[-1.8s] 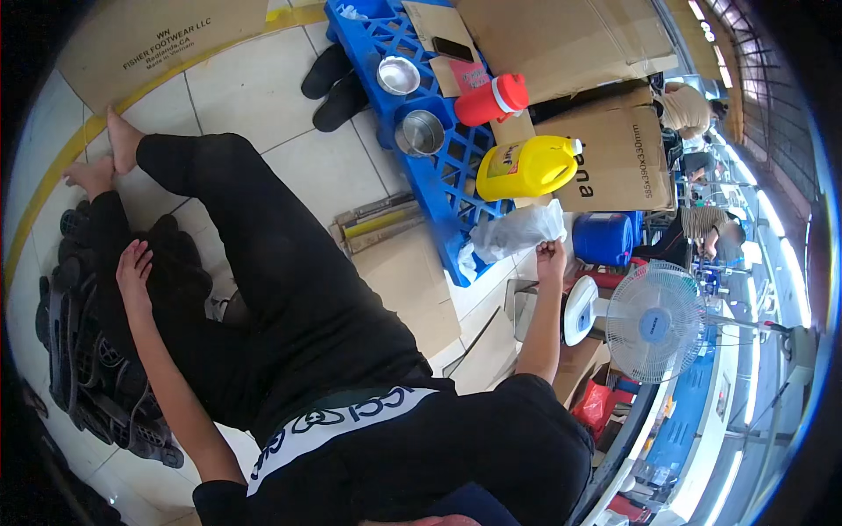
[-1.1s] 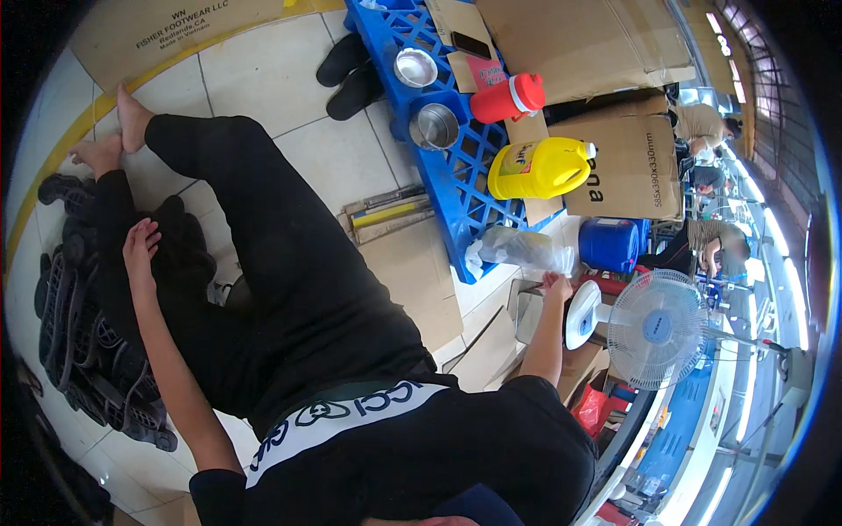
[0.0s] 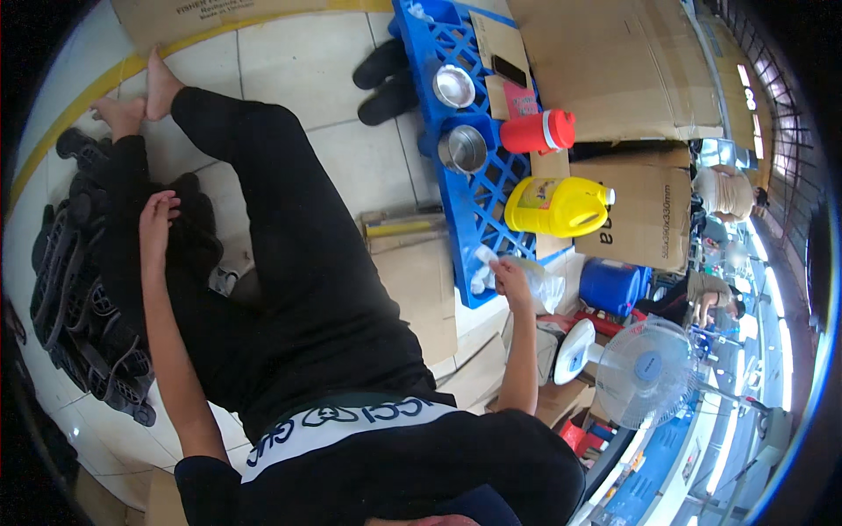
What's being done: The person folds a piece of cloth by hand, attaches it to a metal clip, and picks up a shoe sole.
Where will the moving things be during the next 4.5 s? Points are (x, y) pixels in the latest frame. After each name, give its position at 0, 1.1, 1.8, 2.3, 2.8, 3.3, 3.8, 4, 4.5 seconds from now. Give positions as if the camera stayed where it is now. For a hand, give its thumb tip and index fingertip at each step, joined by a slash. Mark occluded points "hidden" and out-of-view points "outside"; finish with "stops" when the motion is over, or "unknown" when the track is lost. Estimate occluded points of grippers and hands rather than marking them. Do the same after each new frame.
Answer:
small white cloth piece: (487, 256) (60, 369) (62, 221) (183, 180) hidden hidden hidden hidden hidden
left hand: (165, 194)/(174, 191) (57, 404)/(63, 321) (56, 220)/(65, 191) (189, 180)/(195, 180) (180, 179)/(189, 176) (206, 184)/(215, 182) (218, 184)/(225, 182) (217, 185)/(222, 184) (225, 189)/(227, 184)
right hand: (493, 263)/(494, 270) (113, 307)/(111, 290) (139, 345)/(131, 324) (472, 301)/(473, 300) (458, 286)/(459, 283) (458, 291)/(458, 286) (494, 290)/(494, 290) (500, 292)/(500, 292) (474, 291)/(479, 285)

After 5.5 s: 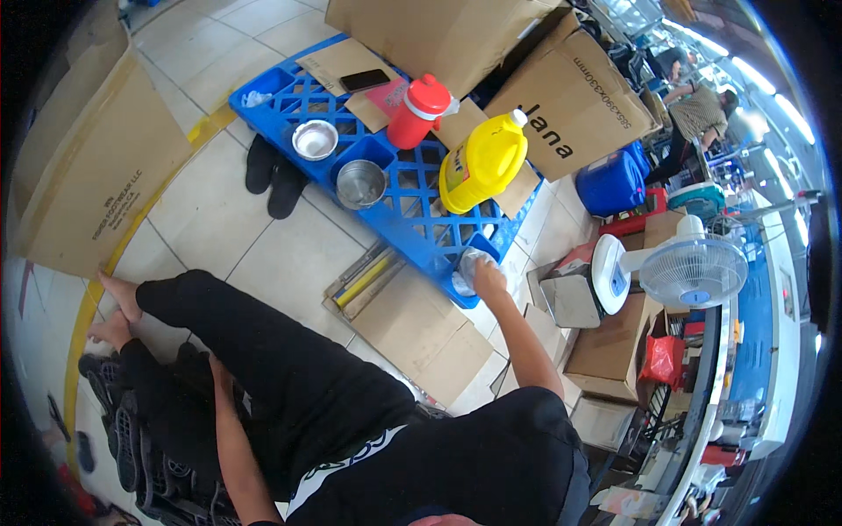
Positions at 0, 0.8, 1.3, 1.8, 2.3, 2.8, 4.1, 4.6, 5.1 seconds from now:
translucent plastic bag: (472, 267) (478, 283) stops
right hand: (474, 274)/(480, 263) (472, 249)/(478, 247) (470, 252)/(475, 251) (477, 247)/(482, 242) (481, 253)/(489, 249) (498, 252)/(498, 256) (484, 238)/(484, 246) (494, 239)/(496, 247) (487, 239)/(496, 242)

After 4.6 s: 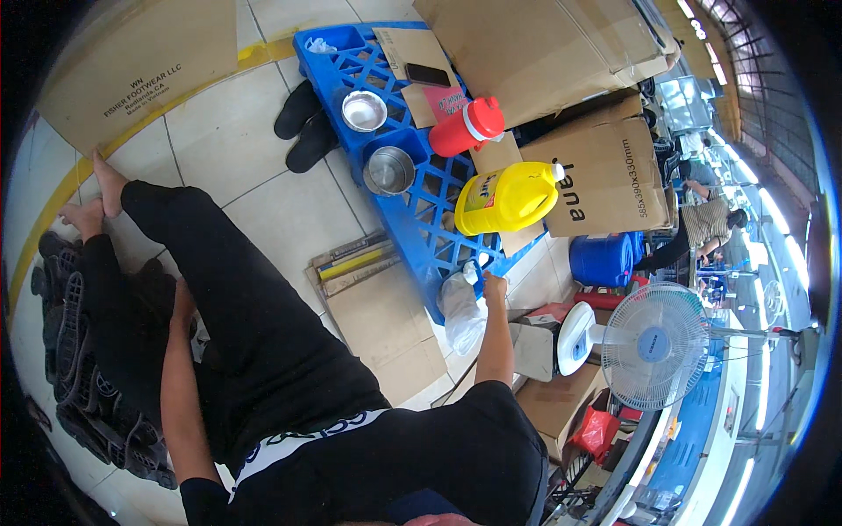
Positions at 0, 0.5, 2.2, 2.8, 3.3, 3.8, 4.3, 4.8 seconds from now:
small white cloth piece: hidden hidden hidden hidden (129, 248) (140, 206) (144, 178) (119, 254)
small white cloth piece: (470, 272) (466, 272) (350, 220) (126, 278) (132, 258) (145, 224) (139, 234) (133, 249)
left hand: (198, 275)/(202, 267) (197, 278)/(199, 269) (193, 255)/(196, 255) (131, 264)/(132, 252) (129, 250)/(133, 236) (145, 207)/(151, 201) (95, 174)/(99, 176) (122, 249)/(121, 244)
right hand: (484, 269)/(482, 276) (477, 266)/(485, 272) (411, 201)/(409, 209) (145, 249)/(150, 253) (148, 229)/(152, 232) (150, 212)/(153, 215) (140, 214)/(148, 222) (150, 212)/(152, 213)

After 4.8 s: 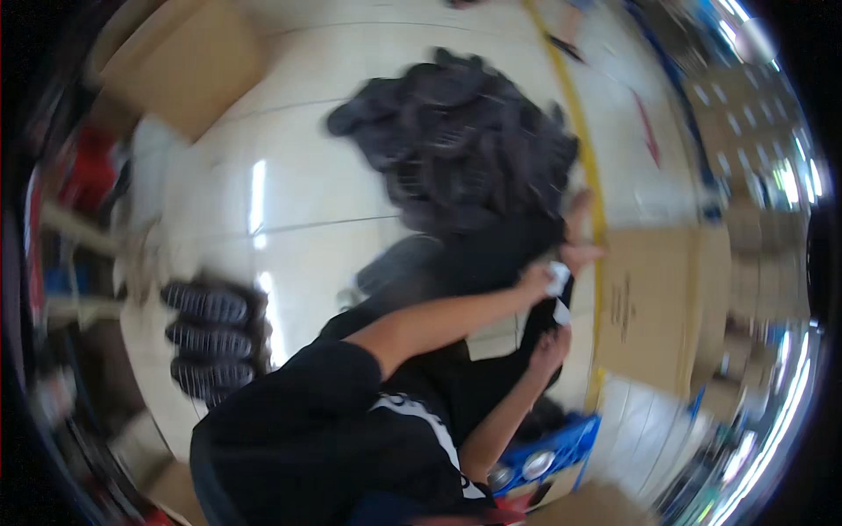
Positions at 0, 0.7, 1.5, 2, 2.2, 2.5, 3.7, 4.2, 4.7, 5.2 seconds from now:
small white cloth piece: (556, 277) (531, 313) hidden hidden hidden hidden hidden hidden hidden hidden
small white cloth piece: (562, 313) (528, 332) (523, 327) (532, 325) (531, 326) (534, 325) (545, 308) (543, 315) stops
left hand: (559, 284)/(562, 284) (542, 313)/(532, 314) (541, 325)/(525, 331) (543, 324)/(537, 329) (538, 326)/(533, 329) (540, 324)/(531, 329) (546, 309)/(545, 309) stops
right hand: (569, 332)/(566, 332) (533, 336)/(532, 334) (539, 334)/(540, 331) (544, 330)/(544, 327) (542, 330)/(543, 326) (547, 326)/(546, 323) (547, 324)/(536, 326) (557, 326)/(553, 319) (552, 327)/(553, 323) (546, 324)/(545, 319)

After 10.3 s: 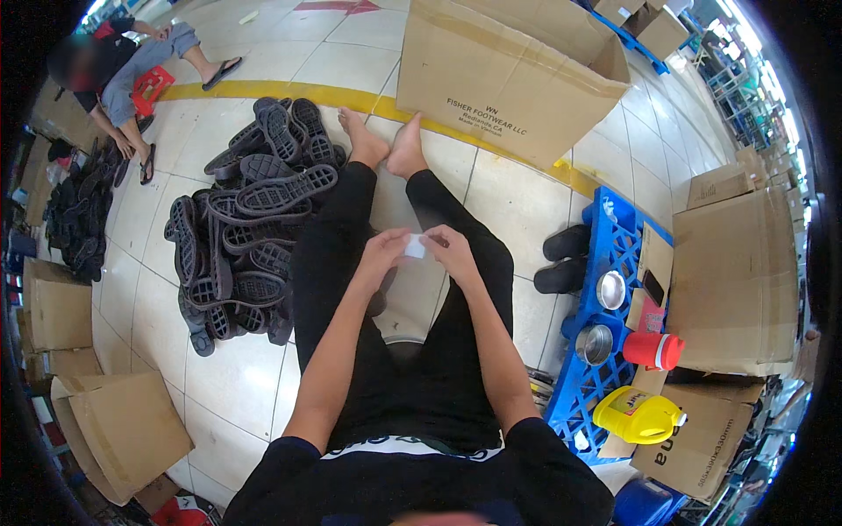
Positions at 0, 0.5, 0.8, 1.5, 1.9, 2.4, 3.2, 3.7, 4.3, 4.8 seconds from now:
small white cloth piece: (414, 246) (414, 246) (414, 246) (413, 245) (414, 243) (411, 242) (411, 242) (413, 240) (343, 198) (103, 83)
left hand: (406, 240)/(410, 232) (408, 241)/(410, 238) (407, 240)/(411, 239) (409, 245)/(413, 242) (406, 241)/(412, 236) (407, 242)/(409, 235) (411, 243)/(414, 238) (410, 243)/(413, 244) (343, 203)/(347, 204) (103, 94)/(110, 100)
right hand: (423, 241)/(425, 238) (423, 240)/(424, 239) (424, 239)/(425, 240) (421, 244)/(422, 238) (426, 245)/(422, 237) (425, 241)/(421, 233) (420, 245)/(421, 246) (421, 243)/(423, 245) (444, 218)/(434, 222) (446, 216)/(435, 222)

